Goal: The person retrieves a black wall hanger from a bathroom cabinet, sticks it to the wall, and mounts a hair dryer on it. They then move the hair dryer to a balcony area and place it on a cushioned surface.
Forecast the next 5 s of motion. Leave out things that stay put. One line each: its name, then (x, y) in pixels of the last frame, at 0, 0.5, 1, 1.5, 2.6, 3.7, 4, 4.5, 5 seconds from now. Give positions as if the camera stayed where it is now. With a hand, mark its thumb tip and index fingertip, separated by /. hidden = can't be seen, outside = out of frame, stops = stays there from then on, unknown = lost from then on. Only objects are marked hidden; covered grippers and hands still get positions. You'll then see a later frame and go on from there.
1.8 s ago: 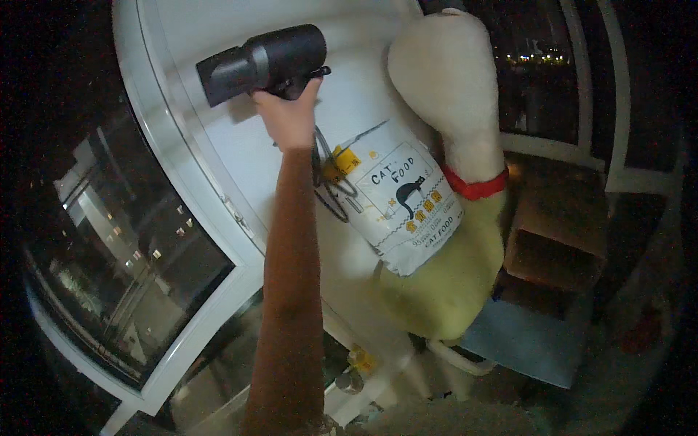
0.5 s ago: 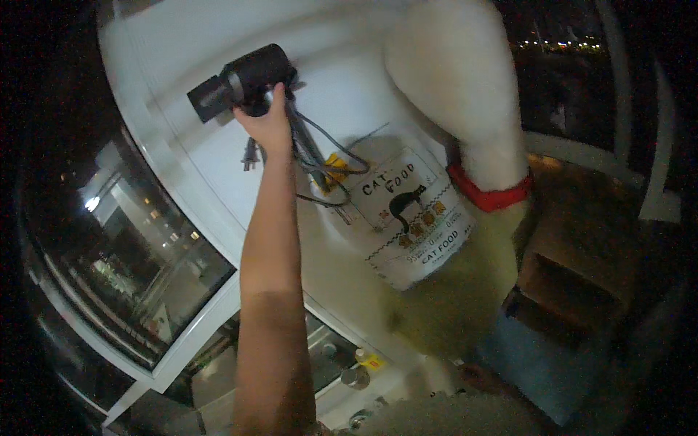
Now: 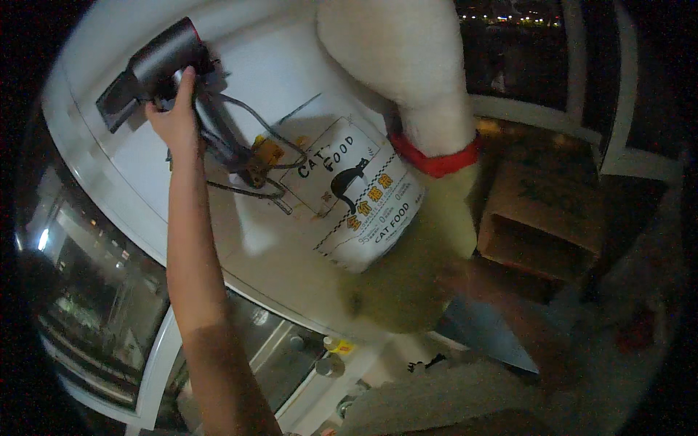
grey and pink hair dryer: (164, 62) (156, 56) (162, 49) (205, 45) (202, 49) (206, 33) (207, 33) (204, 30) (241, 15)
black wall hanger: (183, 94) (173, 85) (183, 76) (220, 67) (217, 72) (220, 56) (219, 59) (213, 45) (246, 27)
white cat food bag: (342, 187) (333, 196) (488, 108) (556, 105) (547, 98) stops
left hand: (191, 68)/(163, 82) (182, 77)/(156, 87) (190, 68)/(165, 77) (226, 53)/(187, 67) (227, 59)/(194, 68) (218, 145)/(188, 138) (243, 194)/(216, 182) (305, 220)/(308, 223) (307, 195)/(306, 168)
right hand: (441, 288)/(439, 277) (369, 158)/(384, 150) (570, 146)/(570, 142) (601, 168)/(616, 158) (409, 139)/(405, 115) (208, 68)/(229, 38) (207, 73)/(232, 43) (197, 63)/(227, 32) (230, 46)/(267, 14)

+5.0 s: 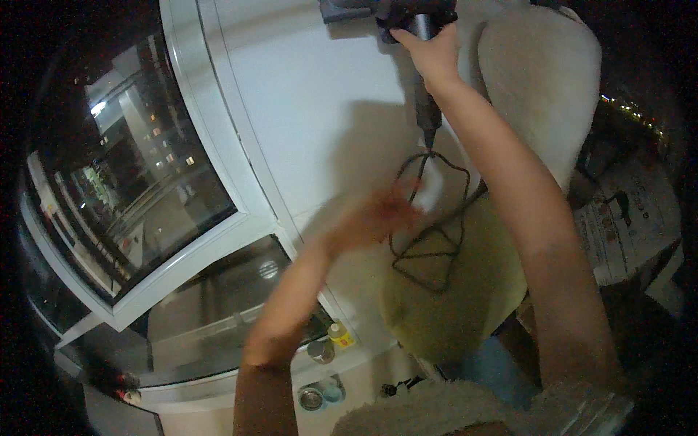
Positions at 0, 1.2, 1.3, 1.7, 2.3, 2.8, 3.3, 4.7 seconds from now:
grey and pink hair dryer: (412, 9) (369, 88) (359, 92) (349, 29) (330, 1) (337, 5) (337, 7) (343, 7)
black wall hanger: (412, 23) hidden hidden (345, 29) (344, 27) (349, 33) (348, 33) (355, 35)
left hand: (415, 213)/(420, 185) (367, 13)/outside (363, 15)/(338, 2) (373, 30)/(338, 10) (367, 26)/(337, 15) (366, 31)/(328, 25) (358, 51)/(317, 38) (306, 146)/(310, 136)
right hand: (392, 33)/(434, 20) (388, 232)/(397, 193) (401, 280)/(397, 248) (459, 218)/(456, 210) (547, 75)/(547, 63) (416, 155)/(416, 117) (321, 36)/(372, 32) (326, 44)/(379, 35)

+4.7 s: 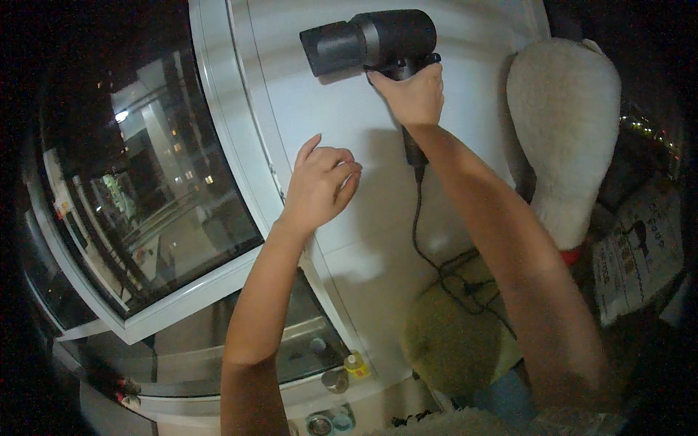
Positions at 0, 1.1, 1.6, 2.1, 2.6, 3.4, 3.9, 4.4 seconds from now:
grey and pink hair dryer: (389, 37) (416, 153) (338, 124) (128, 330) hidden hidden hidden hidden
black wall hanger: (401, 68) hidden (349, 141) (185, 368) hidden hidden hidden hidden
left hand: (351, 181)/(357, 170) (417, 83)/(407, 72) (384, 141)/(363, 128) (199, 375)/(170, 344) unknown
right hand: (372, 75)/(423, 69) (377, 81)/(412, 63) (475, 280)/(462, 249) (491, 298)/(486, 271) (323, 361)/(317, 341) unknown

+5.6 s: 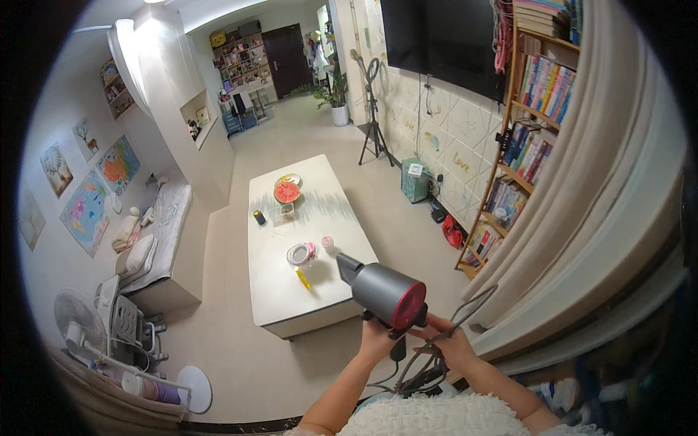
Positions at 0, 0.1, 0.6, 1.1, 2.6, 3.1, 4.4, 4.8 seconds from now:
grey and pink hair dryer: (386, 294) (383, 269) (368, 177) (340, 146) (277, 86) (271, 87) (248, 98) (247, 102)
black wall hanger: (397, 325) (394, 301) (382, 194) (350, 154) (284, 90) (279, 90) (254, 101) (254, 103)
left hand: (410, 328)/(400, 309) (409, 300)/(398, 280) (390, 193)/(381, 187) (357, 153)/(353, 151) (285, 89)/(284, 90) (280, 90)/(276, 89) (253, 101)/(248, 102) (254, 103)/(249, 103)
right hand: (424, 331)/(419, 314) (434, 298)/(426, 290) (438, 225)/(428, 235) (404, 182)/(401, 187) (351, 109)/(355, 111) (333, 102)/(334, 102) (262, 101)/(261, 102) (261, 103)/(262, 104)

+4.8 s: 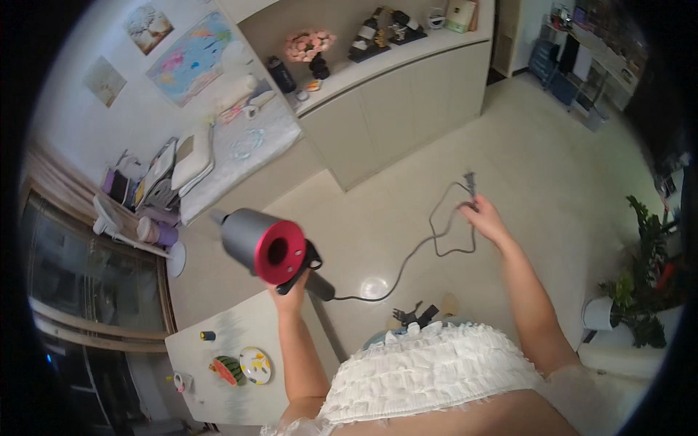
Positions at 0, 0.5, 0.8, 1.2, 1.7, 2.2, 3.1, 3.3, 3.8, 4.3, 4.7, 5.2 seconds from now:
grey and pink hair dryer: (263, 245) (276, 218) (280, 211) (360, 185) (495, 172) (558, 161) (538, 86) (544, 86) (591, 79) (611, 90) (626, 88) (647, 104)
black wall hanger: (300, 269) (301, 250) (303, 239) (374, 223) (502, 209) (555, 186) (535, 95) (543, 91) (591, 84) (610, 93) (625, 93) (645, 106)
left hand: (306, 265)/(285, 247) (317, 246)/(306, 211) (286, 243)/(321, 215) (375, 236)/(397, 198) (506, 218)/(499, 194) (554, 183)/(557, 189) (535, 87)/(541, 103) (540, 88)/(547, 104) (590, 79)/(594, 97) (611, 91)/(612, 102) (628, 96)/(625, 92) (648, 109)/(645, 106)
right hand: (462, 207)/(467, 208) (500, 256)/(496, 262) (512, 253)/(505, 231) (493, 276)/(491, 221) (523, 226)/(530, 188) (567, 197)/(569, 177) (539, 103)/(545, 102) (549, 97)/(552, 99) (597, 91)/(596, 93) (616, 100)/(616, 100) (630, 101)/(630, 100) (650, 112)/(650, 112)

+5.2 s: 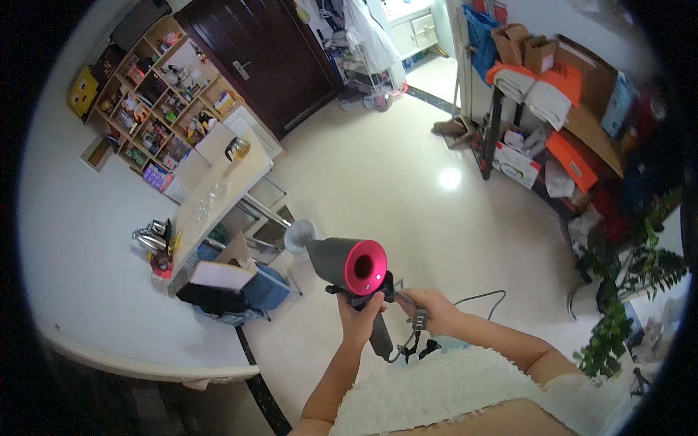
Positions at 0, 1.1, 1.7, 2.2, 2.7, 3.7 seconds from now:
grey and pink hair dryer: (350, 265) (327, 56) (338, 33) (358, 16) (375, 2) outside
black wall hanger: (365, 294) (332, 65) (343, 38) (359, 20) (377, 6) outside
left hand: (381, 293)/(359, 280) (339, 61)/(330, 63) (349, 35)/(344, 37) (367, 18)/(365, 17) (385, 5)/(381, 4) outside
right hand: (406, 307)/(402, 303) (374, 65)/(376, 68) (353, 27)/(356, 29) (369, 16)/(370, 16) (386, 6)/(388, 6) (438, 17)/(438, 22)

